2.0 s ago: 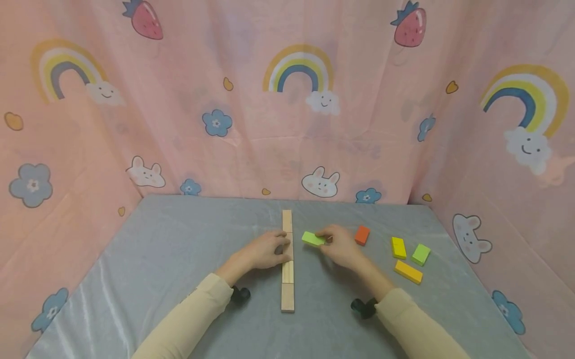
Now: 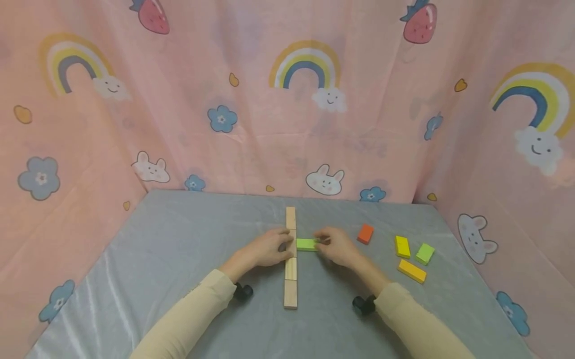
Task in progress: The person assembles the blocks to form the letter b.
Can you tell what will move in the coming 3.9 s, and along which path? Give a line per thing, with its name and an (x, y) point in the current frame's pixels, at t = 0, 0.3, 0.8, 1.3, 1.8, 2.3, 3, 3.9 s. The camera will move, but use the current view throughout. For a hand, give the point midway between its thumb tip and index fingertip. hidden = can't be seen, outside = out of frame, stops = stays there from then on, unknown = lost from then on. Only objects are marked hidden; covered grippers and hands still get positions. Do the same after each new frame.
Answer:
orange-yellow block: (412, 270) (412, 270) (412, 270) (412, 270) (412, 270) (412, 270) (411, 271) (393, 270)
right hand: (322, 240) (329, 241) (347, 245) (368, 247) (391, 248) (408, 257) (411, 270) (393, 269)

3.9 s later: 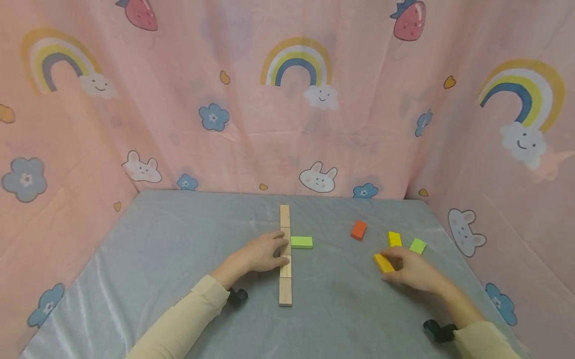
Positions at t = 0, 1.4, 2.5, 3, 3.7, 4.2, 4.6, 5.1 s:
orange-yellow block: (385, 265) (333, 249) (324, 248) stops
right hand: (386, 264) (336, 247) (328, 247) (330, 247) (342, 245) (361, 242) (379, 238) (392, 235)

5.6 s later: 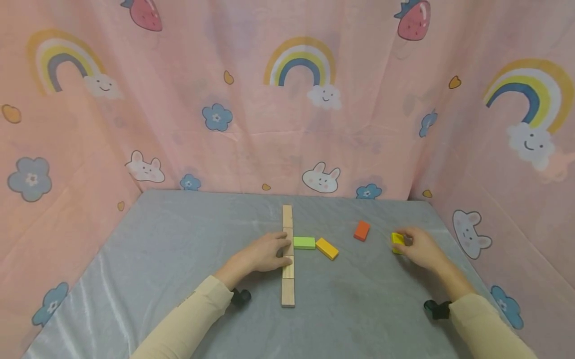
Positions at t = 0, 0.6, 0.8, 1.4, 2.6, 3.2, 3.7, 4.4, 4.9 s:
yellow block: (397, 242) (397, 243) (394, 244) (383, 246) (356, 258) (346, 264) stops
right hand: (400, 238) (400, 243) (397, 243) (386, 246) (359, 258) (349, 265) stops

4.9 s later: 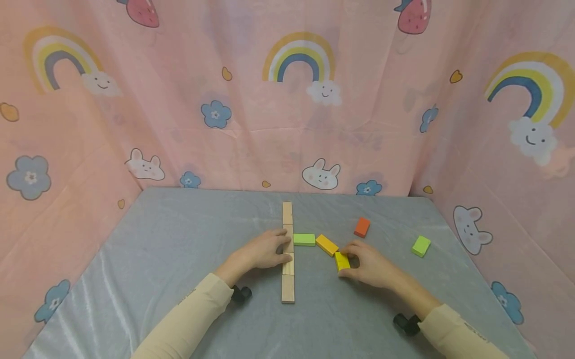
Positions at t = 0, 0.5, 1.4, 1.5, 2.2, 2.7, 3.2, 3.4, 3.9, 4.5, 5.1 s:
red block: (361, 227) (361, 227) (361, 227) (361, 227) (362, 227) (362, 227) (359, 229) (358, 231) (358, 238) (355, 247) (347, 259)
right hand: (346, 263) (351, 256) (362, 237) (363, 233) (366, 224) (367, 227) (364, 228) (363, 230) (362, 238) (357, 248) (348, 262)

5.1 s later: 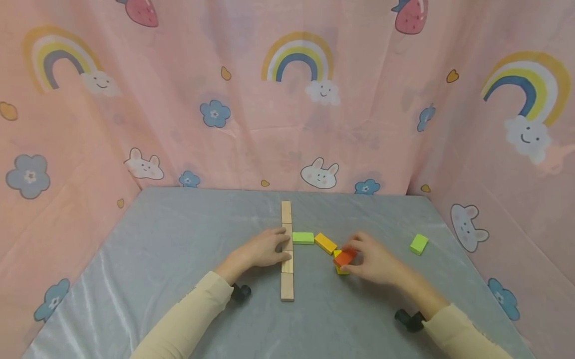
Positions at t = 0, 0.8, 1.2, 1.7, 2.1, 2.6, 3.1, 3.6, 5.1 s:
red block: (345, 257) (336, 275) (334, 278) (331, 283) stops
right hand: (347, 260) (338, 278) (336, 282) (335, 285) (335, 286) (336, 287) (338, 285) (354, 270) (405, 236)

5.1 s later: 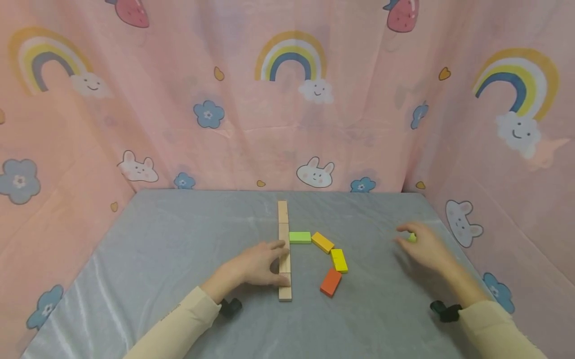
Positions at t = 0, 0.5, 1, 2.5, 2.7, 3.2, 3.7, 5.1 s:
light green block: (412, 238) (412, 238) (414, 242) (381, 248) (375, 248) (360, 249) (345, 254) (311, 280)
right hand: (401, 233) (412, 232) (416, 235) (390, 247) (383, 247) (368, 250) (355, 254) (320, 281)

